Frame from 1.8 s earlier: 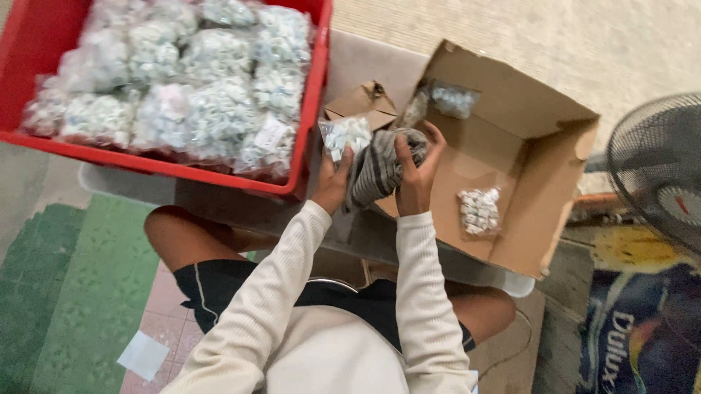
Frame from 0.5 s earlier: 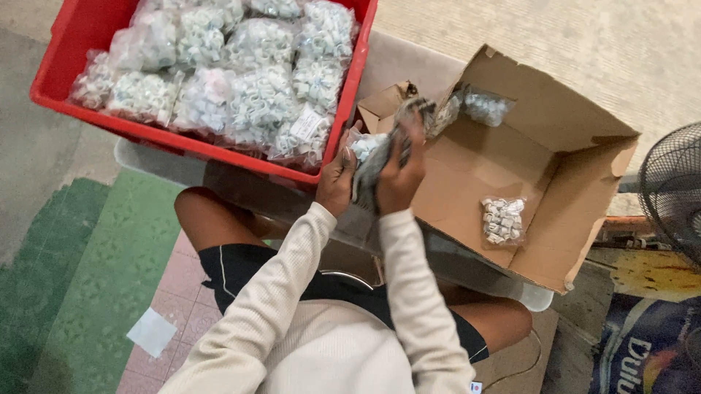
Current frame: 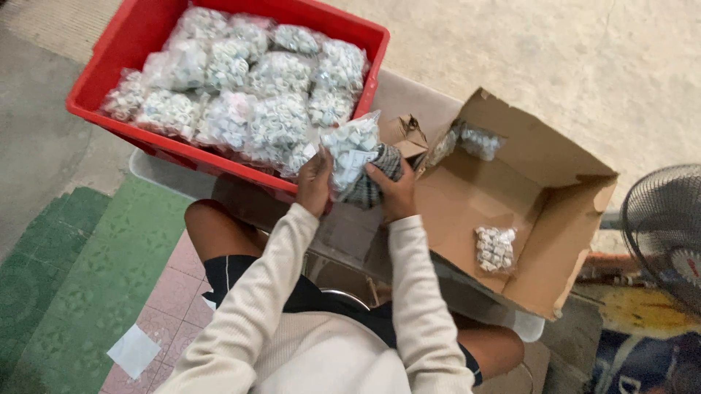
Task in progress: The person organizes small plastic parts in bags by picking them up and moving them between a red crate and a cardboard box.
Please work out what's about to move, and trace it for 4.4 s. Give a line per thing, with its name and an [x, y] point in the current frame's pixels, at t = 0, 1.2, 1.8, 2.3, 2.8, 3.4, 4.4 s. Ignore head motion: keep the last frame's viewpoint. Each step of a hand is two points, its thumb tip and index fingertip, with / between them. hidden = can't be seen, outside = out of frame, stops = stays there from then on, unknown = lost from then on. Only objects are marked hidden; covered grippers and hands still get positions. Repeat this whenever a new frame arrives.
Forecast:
striped gray cloth: [378, 175] [337, 160] [322, 112] [262, 84] [222, 38] [341, 54] [456, 233]
labeled bag of white plastic rings: [350, 153] [319, 129] [288, 134] [243, 57] [207, 10] stops
small bag of white plastic parts: [495, 250] [495, 250] [495, 250] [495, 250] [495, 250] [495, 250] [440, 221]
left hand: [324, 153]/[341, 159] [268, 145]/[288, 134] [257, 121]/[257, 115] [223, 48]/[204, 57] [207, 37]/[195, 28] [327, 50]/[336, 33] [432, 216]/[424, 213]
right hand: [361, 165]/[375, 155] [318, 167]/[337, 148] [316, 114]/[314, 100] [243, 69]/[261, 62] [211, 25]/[231, 15] [342, 24]/[341, 24] [457, 216]/[462, 212]

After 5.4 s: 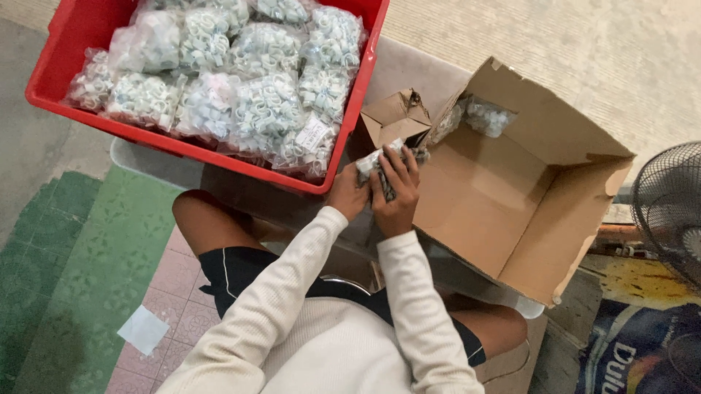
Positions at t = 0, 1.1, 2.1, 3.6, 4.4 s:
striped gray cloth: [390, 177] [368, 237] [384, 221] [353, 224] [430, 114]
small bag of white plastic parts: [376, 161] [350, 215] [354, 228] [342, 190] [245, 60]
left hand: [374, 176]/[369, 170] [349, 235]/[348, 225] [299, 216]/[330, 219] [333, 206]/[338, 185] [306, 52]/[285, 39]
right hand: [372, 169]/[378, 153] [368, 235]/[373, 223] [362, 240]/[385, 214] [324, 244]/[357, 191] [346, 109]/[349, 95]

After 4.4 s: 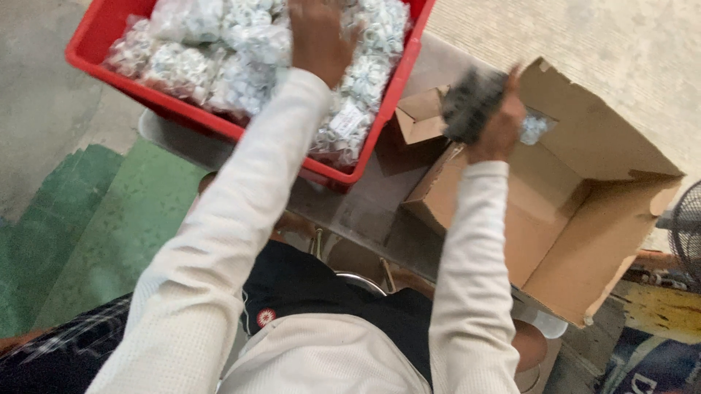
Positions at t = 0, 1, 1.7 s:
striped gray cloth: [473, 106] [471, 187] [485, 224]
small bag of white plastic parts: [274, 42] [263, 58] [263, 58]
left hand: [340, 34]/[320, 19] [470, 170]/[457, 155] [474, 156]/[463, 148]
right hand: [381, 94]/[386, 80] [468, 174]/[474, 176] [504, 180]/[501, 175]

